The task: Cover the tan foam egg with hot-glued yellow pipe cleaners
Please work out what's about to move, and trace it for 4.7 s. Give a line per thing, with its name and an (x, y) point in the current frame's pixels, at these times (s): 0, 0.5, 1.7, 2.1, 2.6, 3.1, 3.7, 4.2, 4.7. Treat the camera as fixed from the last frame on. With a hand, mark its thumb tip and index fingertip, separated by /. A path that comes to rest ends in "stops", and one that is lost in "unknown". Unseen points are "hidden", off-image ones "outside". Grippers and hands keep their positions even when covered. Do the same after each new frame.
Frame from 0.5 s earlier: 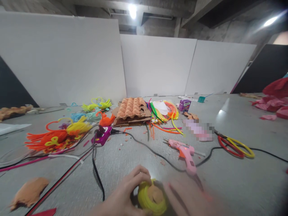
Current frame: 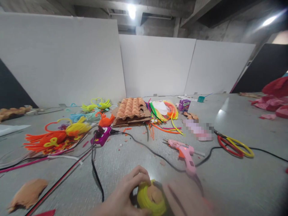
tan foam egg wrapped in yellow pipe cleaners: (152, 199) (152, 197) (152, 198) (154, 200) (154, 201) (155, 201) (153, 191) stops
red utility knife with metal tip: (176, 198) (174, 193) (174, 193) (178, 180) (177, 184) (176, 183) (179, 172) (172, 186) (173, 187)
left hand: (150, 214)/(150, 192) (146, 215)/(151, 188) (147, 215)/(151, 190) (148, 213)/(155, 199) (150, 211)/(158, 202) (149, 209)/(157, 200) (141, 203)/(152, 186) (143, 201)/(154, 184) (145, 201)/(155, 183)
right hand: (177, 194)/(162, 188) (184, 191)/(165, 183) (179, 191)/(164, 182) (173, 179)/(163, 172) (162, 193)/(164, 198) (170, 186)/(167, 189) (178, 177)/(167, 168) (178, 188)/(163, 182) (175, 190)/(163, 188)

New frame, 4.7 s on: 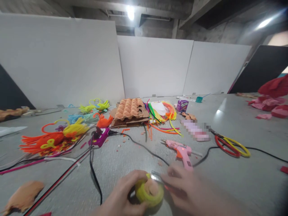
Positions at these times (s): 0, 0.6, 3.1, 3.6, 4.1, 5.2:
left hand: (142, 202)/(152, 184) (141, 197)/(149, 200) unknown
right hand: (172, 190)/(160, 189) (170, 188)/(161, 188) (170, 191)/(164, 194) (170, 191)/(162, 192) (167, 188)/(158, 187) (166, 189)/(156, 188)

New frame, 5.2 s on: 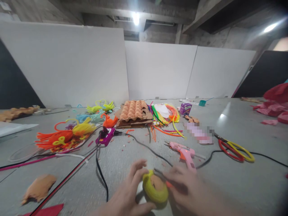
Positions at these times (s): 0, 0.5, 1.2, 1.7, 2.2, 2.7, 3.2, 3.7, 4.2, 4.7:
red utility knife with metal tip: (173, 185) (168, 183) (168, 190) (171, 196) (176, 197) (176, 182) (173, 185) (173, 187) (173, 188) (177, 175)
left hand: (148, 203)/(152, 174) (155, 214)/(150, 166) (157, 211)/(151, 170) (155, 210)/(150, 172) (154, 210)/(150, 173) (151, 205)/(152, 182) (151, 204)/(151, 183) (151, 204)/(152, 180) (151, 206)/(154, 180) (147, 210)/(156, 179)
right hand: (170, 187)/(161, 185) (167, 187)/(160, 188) (166, 194)/(161, 193) (169, 198)/(160, 194) (177, 199)/(166, 198) (176, 182)/(163, 176) (174, 188)/(162, 187) (173, 189)/(163, 188) (173, 190)/(164, 191) (174, 176)/(165, 167)

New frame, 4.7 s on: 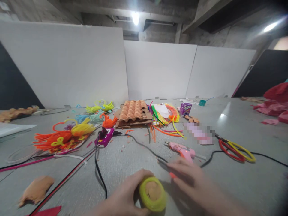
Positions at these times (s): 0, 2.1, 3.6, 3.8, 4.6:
tan foam egg wrapped in yellow pipe cleaners: (152, 194) (144, 174) (148, 181) (147, 180) (144, 172)
red utility knife with metal tip: (177, 176) (218, 161) (226, 163) stops
yellow pipe cleaner: (174, 125) (174, 125) (180, 119) (180, 119) (172, 144)
left hand: (147, 212)/(156, 181) (142, 186)/(141, 162) (141, 196)/(145, 168) (143, 192)/(144, 167) (143, 176)/(142, 159)
right hand: (174, 177)/(165, 169) (207, 152)/(210, 152) (174, 120)/(175, 117) (173, 120)/(174, 118) (183, 150)/(185, 159)

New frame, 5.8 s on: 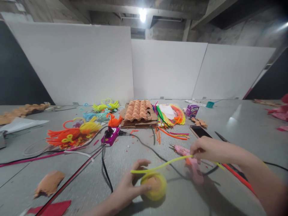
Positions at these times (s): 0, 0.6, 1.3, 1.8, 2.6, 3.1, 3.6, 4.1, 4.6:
yellow pipe cleaner: (181, 158) (180, 154) (172, 146) (172, 172) (179, 170) (179, 168) (179, 166) (176, 175) (174, 174)
left hand: (151, 186)/(150, 165) (139, 164)/(142, 165) (144, 177)/(146, 180) (136, 166)/(140, 180) (153, 206)/(154, 168) (150, 203)/(155, 179) (151, 206)/(153, 175) (148, 195)/(150, 174) (148, 195)/(150, 175)
right hand: (196, 157)/(196, 164) (190, 158)/(198, 166) (172, 146)/(173, 158) (178, 180)/(189, 183) (172, 170)/(177, 178) (175, 167)/(179, 175) (174, 165)/(179, 174) (171, 173)/(169, 182) (173, 173)/(171, 181)

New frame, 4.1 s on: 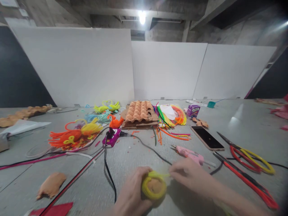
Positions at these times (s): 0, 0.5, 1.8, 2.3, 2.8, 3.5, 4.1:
yellow pipe cleaner: (178, 176) (178, 175) (168, 176) (162, 181) (161, 179) (165, 177) (164, 178)
left hand: (150, 196)/(151, 175) (150, 197)/(152, 176) (148, 195)/(154, 183) (149, 194)/(154, 183) (152, 198)/(158, 188) (153, 198)/(157, 194) (154, 199)/(156, 191)
right hand: (173, 174)/(171, 183) (175, 174)/(173, 182) (176, 181)/(168, 183) (167, 195)/(157, 181) (169, 187)/(160, 180) (173, 181)/(167, 182) (175, 185)/(169, 187)

